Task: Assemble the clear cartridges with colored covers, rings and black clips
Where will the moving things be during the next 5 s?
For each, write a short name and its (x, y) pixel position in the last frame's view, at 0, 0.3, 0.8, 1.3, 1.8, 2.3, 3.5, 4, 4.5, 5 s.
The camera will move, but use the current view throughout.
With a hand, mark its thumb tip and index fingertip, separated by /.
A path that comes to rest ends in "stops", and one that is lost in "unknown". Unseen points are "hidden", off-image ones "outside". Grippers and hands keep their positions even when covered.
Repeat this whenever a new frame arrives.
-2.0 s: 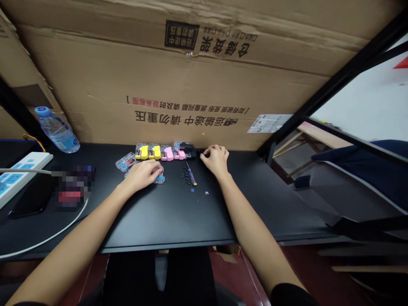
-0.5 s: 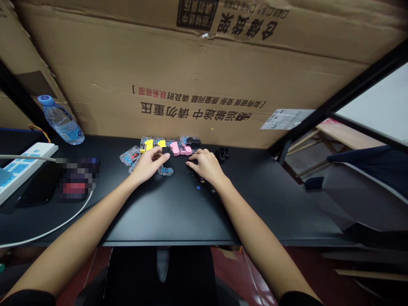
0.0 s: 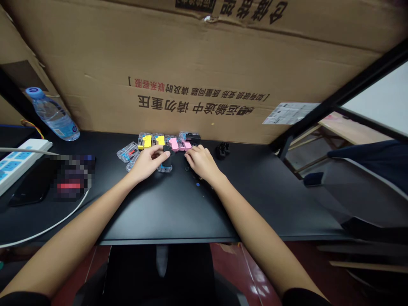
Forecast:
black plastic clip: (166, 150) (166, 150) (168, 150) (169, 151) (168, 149) (169, 151) (170, 157) (169, 158) (172, 158) (175, 157)
left hand: (171, 153)/(165, 158) (171, 152)/(169, 153) (171, 155)/(168, 157) (172, 156)/(169, 156) (170, 154)/(168, 153) (170, 156)/(168, 154) (168, 161)/(173, 155) (167, 162)/(173, 155) (171, 163)/(176, 152) (172, 161)/(172, 153)
right hand: (186, 155)/(185, 157) (182, 152)/(179, 153) (172, 156)/(173, 155) (173, 154)/(175, 153) (186, 146)/(185, 153) (186, 161)/(185, 161) (179, 154)/(173, 154) (178, 155)/(172, 154) (177, 158)/(174, 157) (176, 157)/(173, 153)

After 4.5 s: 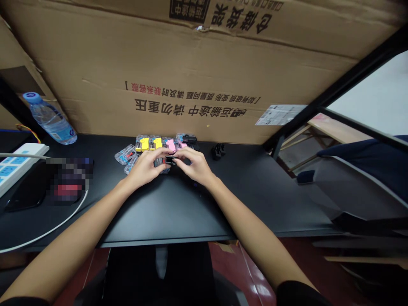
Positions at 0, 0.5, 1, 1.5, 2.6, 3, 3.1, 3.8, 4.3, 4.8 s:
black plastic clip: (170, 160) (172, 159) (179, 147) (178, 147) (180, 146) (175, 152) (175, 152) (176, 154) stops
clear cartridge with blue gears: (164, 171) (164, 171) (162, 168) (166, 171) (166, 157) (160, 149) (160, 150) (163, 151) stops
left hand: (169, 165)/(173, 154) (169, 163)/(169, 155) (168, 174)/(169, 165) (168, 179)/(172, 168) (169, 157)/(167, 159) (163, 145)/(160, 150) (163, 146)/(160, 151) (166, 147)/(164, 151) (167, 147)/(163, 154) (169, 151)/(165, 155)
right hand: (174, 159)/(171, 158) (174, 158)/(170, 155) (183, 145)/(181, 146) (182, 147)/(181, 147) (180, 148)/(179, 140) (174, 156)/(171, 142) (174, 156)/(170, 142) (174, 157)/(170, 142) (171, 160)/(169, 145) (172, 160)/(168, 144)

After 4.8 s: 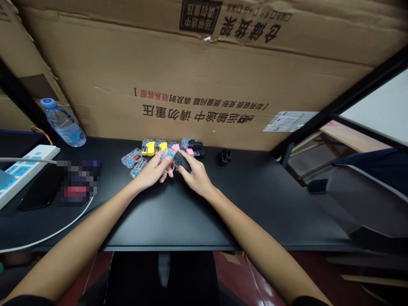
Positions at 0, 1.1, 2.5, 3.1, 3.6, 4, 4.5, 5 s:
black plastic clip: (181, 161) (178, 163) (182, 162) (177, 157) (188, 157) (180, 153) (183, 150) (178, 151)
clear cartridge with blue gears: (168, 159) (168, 156) (173, 152) (171, 146) (176, 152) (170, 148) (173, 149) (170, 146)
left hand: (175, 156)/(171, 159) (174, 153)/(170, 158) (170, 152)/(171, 154) (173, 154)/(168, 155) (170, 155)/(170, 140) (174, 156)/(168, 163) (175, 155)/(167, 164) (170, 151)/(166, 161)
right hand: (177, 165)/(174, 149) (176, 168)/(176, 146) (182, 158)/(177, 162) (179, 157)/(178, 156) (187, 151)/(185, 158) (188, 148)/(183, 156) (187, 150)/(189, 160) (181, 155)/(184, 167)

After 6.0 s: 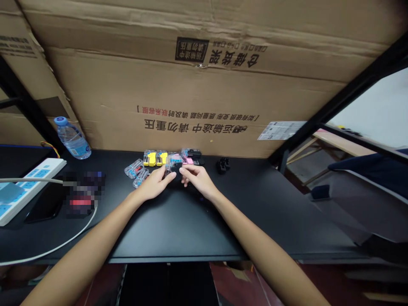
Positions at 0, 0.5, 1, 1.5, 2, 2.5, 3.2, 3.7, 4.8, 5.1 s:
black plastic clip: (177, 168) (181, 164) (173, 154) stops
clear cartridge with blue gears: (173, 162) (175, 157) (165, 154) stops
black plastic clip: (222, 166) (222, 166) (222, 166) (222, 166) (221, 160) (209, 164) (215, 154) (196, 158) (179, 188) (181, 181)
clear cartridge with blue gears: (134, 168) (134, 168) (134, 168) (134, 168) (132, 168) (157, 181) (157, 181) (162, 178) hidden hidden
left hand: (174, 173)/(172, 175) (171, 169)/(165, 175) (164, 175)/(158, 181) (166, 176)/(165, 179) (156, 171)/(151, 178) (157, 162)/(152, 171) (155, 166)/(151, 175) (167, 181)/(161, 178) (171, 184)/(174, 185) (174, 180)/(174, 181)
right hand: (177, 170)/(177, 173) (182, 160)/(183, 166) (174, 155)/(172, 151) (180, 173)/(177, 172) (216, 159)/(216, 156) (206, 167)/(204, 162) (213, 156)/(214, 158) (194, 164)/(195, 153) (191, 179)/(192, 177) (188, 187)/(189, 184)

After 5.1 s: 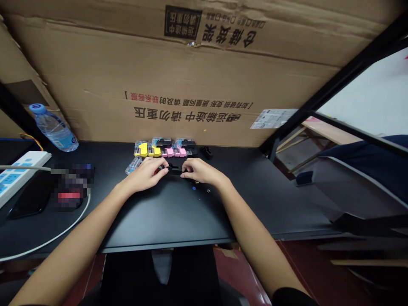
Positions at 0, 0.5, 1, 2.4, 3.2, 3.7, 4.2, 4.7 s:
black plastic clip: (174, 171) (169, 164) (168, 167) (168, 170) (169, 168) (170, 169) (170, 170) (173, 166)
left hand: (167, 170)/(168, 170) (165, 162)/(163, 159) (166, 165)/(166, 165) (166, 165)/(162, 171) (167, 165)/(165, 169) (167, 168)/(166, 170) (167, 168)/(167, 170) (168, 171)/(172, 170)
right hand: (181, 176)/(183, 174) (175, 162)/(177, 160) (168, 165)/(170, 164) (167, 167)/(171, 166) (179, 161)/(180, 159) (182, 172)/(182, 172) (181, 174)/(181, 170) (176, 164)/(176, 163)

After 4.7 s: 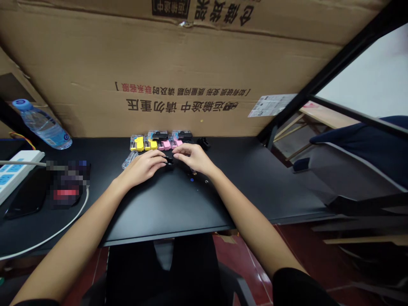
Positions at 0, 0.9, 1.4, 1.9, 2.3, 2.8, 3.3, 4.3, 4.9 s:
black plastic clip: (168, 159) (168, 160) (166, 162) (166, 162) (167, 161) (171, 156) (173, 153) (180, 147) (173, 153)
clear cartridge with blue gears: hidden hidden hidden hidden hidden (152, 169) (156, 172) (160, 157) (157, 153)
left hand: (164, 164)/(168, 163) (164, 164)/(166, 163) (163, 162)/(165, 162) (163, 162)/(164, 162) (163, 161)/(164, 162) (161, 158)/(164, 152) (161, 165)/(161, 169) (164, 161)/(165, 155) (161, 152)/(161, 146)
right hand: (173, 157)/(172, 156) (169, 160)/(166, 158) (179, 166)/(174, 154) (190, 177)/(181, 156) (183, 157)/(182, 150) (171, 149)/(172, 164) (172, 147)/(179, 161) (171, 150)/(179, 145) (169, 158)/(165, 143)

